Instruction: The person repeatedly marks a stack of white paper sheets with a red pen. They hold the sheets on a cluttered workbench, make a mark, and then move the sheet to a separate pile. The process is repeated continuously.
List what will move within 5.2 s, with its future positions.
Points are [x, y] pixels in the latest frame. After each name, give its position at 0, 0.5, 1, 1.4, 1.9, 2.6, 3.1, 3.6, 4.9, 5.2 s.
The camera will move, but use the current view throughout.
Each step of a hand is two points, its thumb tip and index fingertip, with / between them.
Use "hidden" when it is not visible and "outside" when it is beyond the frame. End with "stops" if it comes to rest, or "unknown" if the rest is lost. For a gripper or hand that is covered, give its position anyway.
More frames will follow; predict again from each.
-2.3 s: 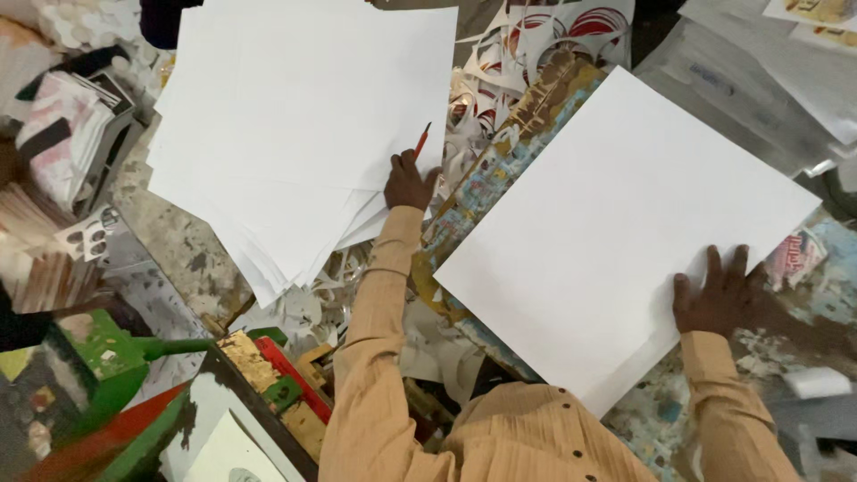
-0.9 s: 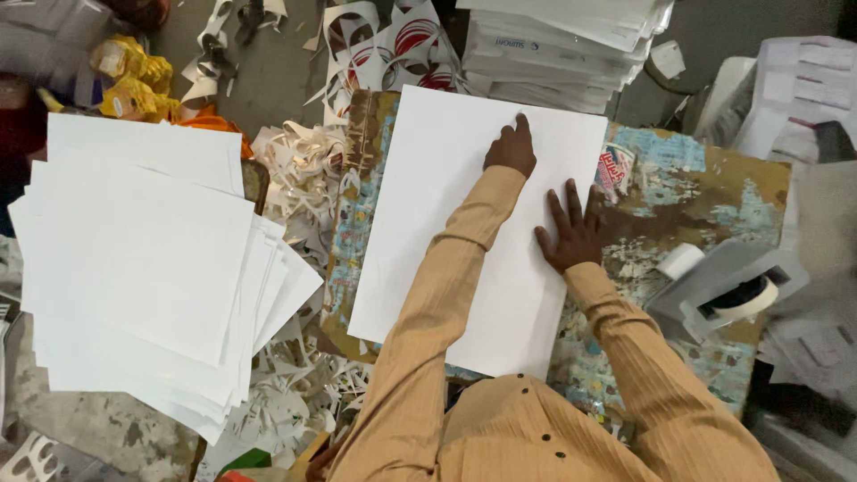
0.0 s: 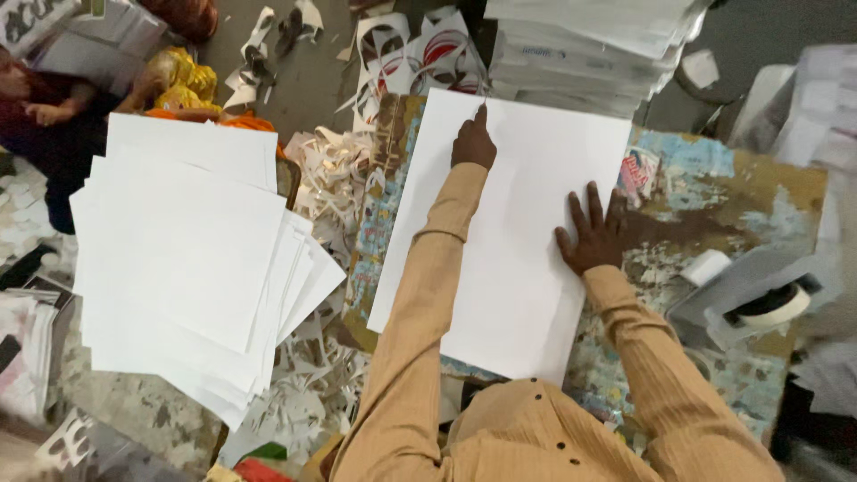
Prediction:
red pen: [482, 110] [417, 403] [370, 236] [300, 278] [173, 411] [496, 189] [524, 224] [465, 207] [378, 257] [266, 299]
white paper sheet: [502, 234] [502, 234] [515, 217] [435, 207] [190, 290] stops
white paper sheet: hidden hidden hidden [502, 230] [502, 230] [502, 230] [502, 230] [502, 230] [502, 224] [409, 221]
left hand: [485, 137]/[484, 107] [417, 427]/[419, 388] [401, 252]/[383, 245] [331, 276]/[324, 282] [202, 383]/[201, 396] [501, 216]/[487, 181] [518, 257]/[520, 217] [461, 234]/[462, 200] [401, 279]/[389, 275] [298, 304]/[300, 306]
right hand: [559, 233]/[572, 197] [544, 234]/[554, 199] [552, 221]/[564, 183] [545, 228]/[555, 190] [525, 231]/[542, 200] [567, 223]/[587, 183] [563, 223]/[580, 184] [566, 224]/[585, 185] [556, 228]/[571, 187] [549, 228]/[562, 184]

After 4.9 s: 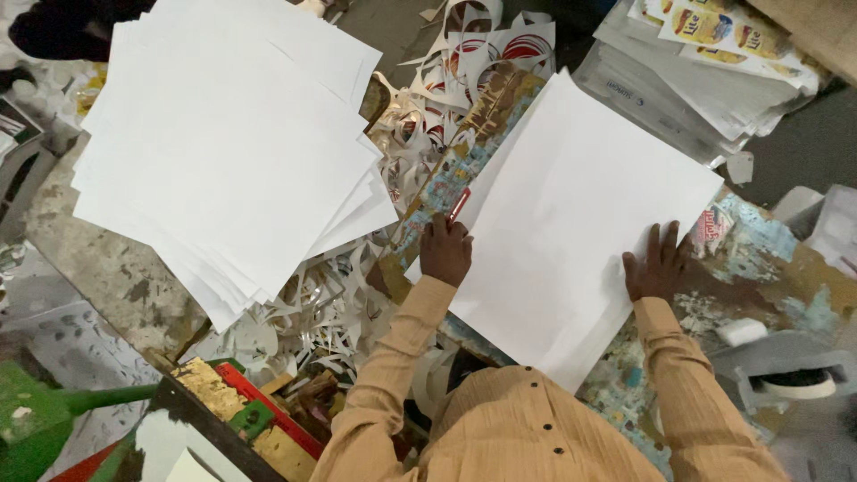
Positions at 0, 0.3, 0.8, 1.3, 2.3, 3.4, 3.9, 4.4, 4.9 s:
red pen: [458, 206] [329, 197] [180, 272] [311, 201] [486, 381] [405, 310] [457, 214] [196, 253] [188, 233]
white paper sheet: [576, 230] [484, 190] [252, 160] [238, 156] [238, 156] [238, 156] [238, 156] hidden hidden
white paper sheet: hidden [571, 235] [571, 235] [571, 235] [571, 235] [571, 235] [587, 227] [289, 166] [254, 153]
left hand: [469, 236]/[460, 227] [356, 216]/[355, 219] [208, 253]/[211, 264] [318, 216]/[300, 203] [479, 412]/[490, 365] [401, 344]/[413, 314] [471, 243]/[461, 236] [227, 243]/[228, 257] [234, 231]/[202, 231]
right hand: [623, 255]/[656, 225] [621, 251]/[653, 218] [607, 264]/[635, 242] [628, 260]/[661, 231] [629, 257]/[658, 229] [627, 257]/[656, 229] [633, 254]/[669, 223] [622, 263]/[649, 237] [629, 262]/[658, 233]

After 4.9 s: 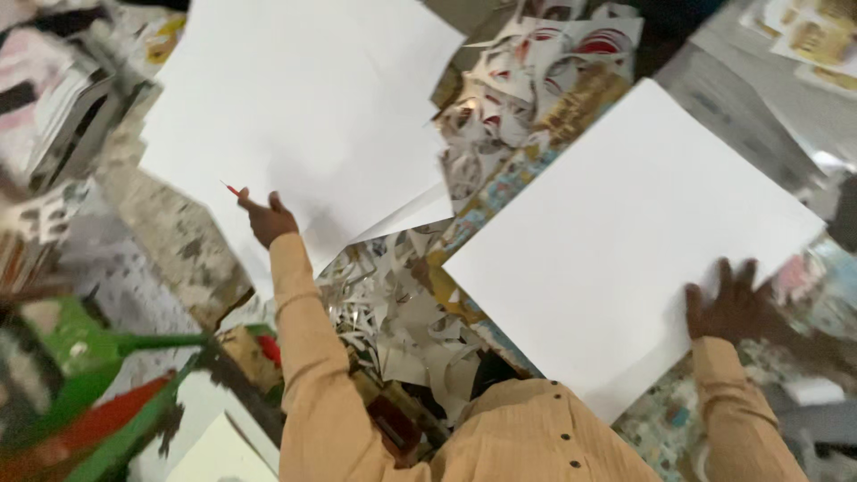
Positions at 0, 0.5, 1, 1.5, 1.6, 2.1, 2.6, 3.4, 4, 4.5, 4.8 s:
red pen: [234, 191] [786, 182] [555, 330] [700, 144] [716, 118] [459, 331] [510, 164] [518, 185] [275, 169] [270, 214] [357, 227]
white paper sheet: [632, 248] [632, 248] [632, 248] [632, 248] [632, 248] [632, 248] [632, 248] [653, 231] [419, 113] [325, 100] [456, 158]
left hand: [278, 194]/[248, 191] [743, 215]/[782, 173] [530, 360]/[558, 322] [670, 176]/[695, 140] [691, 149]/[718, 113] [444, 354]/[463, 320] [524, 207]/[504, 197] [527, 221]/[520, 204] [312, 182]/[311, 185] [294, 206]/[297, 211] [384, 246]/[385, 247]
right hand: [685, 281]/[725, 255] [723, 285]/[766, 258] [704, 277]/[743, 250] [706, 283]/[746, 257] [715, 281]/[756, 255] [694, 278]/[730, 252] [707, 265]/[749, 236] [710, 254]/[755, 218] [682, 259]/[723, 237] [683, 261]/[727, 235] [674, 240]/[643, 236]

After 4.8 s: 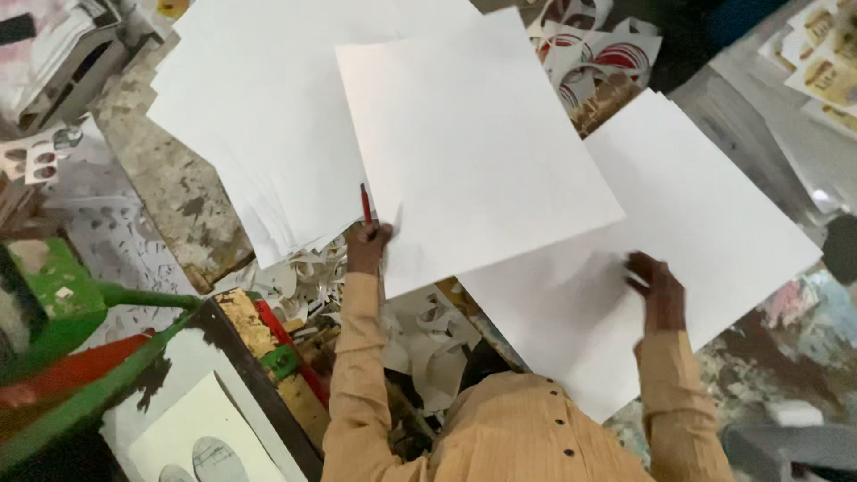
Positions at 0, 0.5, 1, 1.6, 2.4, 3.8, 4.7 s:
red pen: [366, 205] [432, 223] [440, 219] [467, 225] [256, 136] [451, 216] [519, 234]
white paper sheet: [475, 154] [571, 232] [580, 232] [585, 231] [381, 91] [447, 73] [447, 73]
white paper sheet: hidden hidden hidden hidden [529, 210] [624, 253] [651, 252]
left hand: [389, 228]/[390, 230] [453, 250]/[448, 239] [460, 248]/[454, 224] [475, 260]/[468, 233] [286, 153]/[284, 154] [473, 240]/[470, 235] [502, 278]/[522, 248]
right hand: [673, 265]/[641, 259] [646, 308]/[643, 305] [634, 314]/[638, 319] [627, 315]/[635, 325] [567, 279]/[587, 256] [620, 391]/[637, 366] [627, 430]/[650, 390]

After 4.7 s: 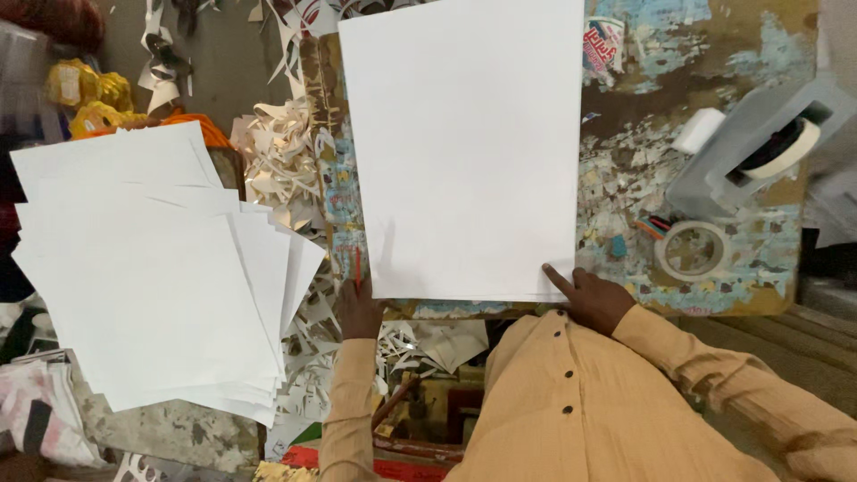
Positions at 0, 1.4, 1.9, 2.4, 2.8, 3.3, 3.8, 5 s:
red pen: [358, 268] [331, 271] [474, 19] [457, 327] [396, 107] [403, 252] [323, 282] [186, 301]
white paper sheet: [466, 150] [467, 160] [462, 171] [462, 171] [462, 171] [462, 171] [462, 171] [292, 174]
left hand: [386, 304]/[368, 276] [351, 287]/[329, 262] [482, 63]/[469, 8] [461, 362]/[450, 311] [403, 151]/[390, 110] [412, 287]/[398, 251] [356, 287]/[334, 279] [218, 299]/[222, 303]
right hand: [563, 313]/[548, 268] [542, 71]/[544, 30] [515, 94]/[526, 42] [499, 100]/[512, 56] [499, 118]/[498, 71] [499, 129]/[498, 86] [504, 152]/[511, 99] [504, 227]/[521, 179]

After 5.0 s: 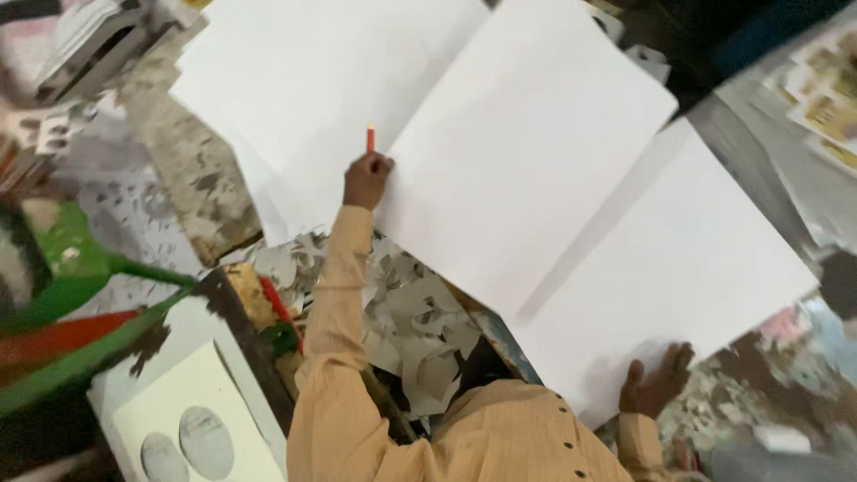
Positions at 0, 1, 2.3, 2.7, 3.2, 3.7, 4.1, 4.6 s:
red pen: [370, 139] [529, 214] [724, 184] [603, 264] [472, 246] [492, 207] [367, 210] [232, 212]
white paper sheet: [525, 154] [326, 112] [326, 112] [326, 112] [326, 112] [326, 112] [326, 112] hidden
white paper sheet: [663, 274] [663, 274] [663, 274] [663, 274] [663, 274] [649, 251] [621, 256] [349, 129]
left hand: [388, 164]/[383, 168] [516, 237]/[527, 216] [687, 211]/[718, 181] [575, 287]/[604, 258] [480, 274]/[479, 250] [514, 250]/[496, 236] [486, 230]/[474, 215] [267, 196]/[259, 210]
right hand: [636, 358]/[679, 342] [645, 361]/[691, 345] [643, 356]/[681, 334] [639, 355]/[674, 333] [624, 355]/[657, 330] [620, 348]/[657, 325] [640, 362]/[677, 336] [623, 358]/[662, 336]

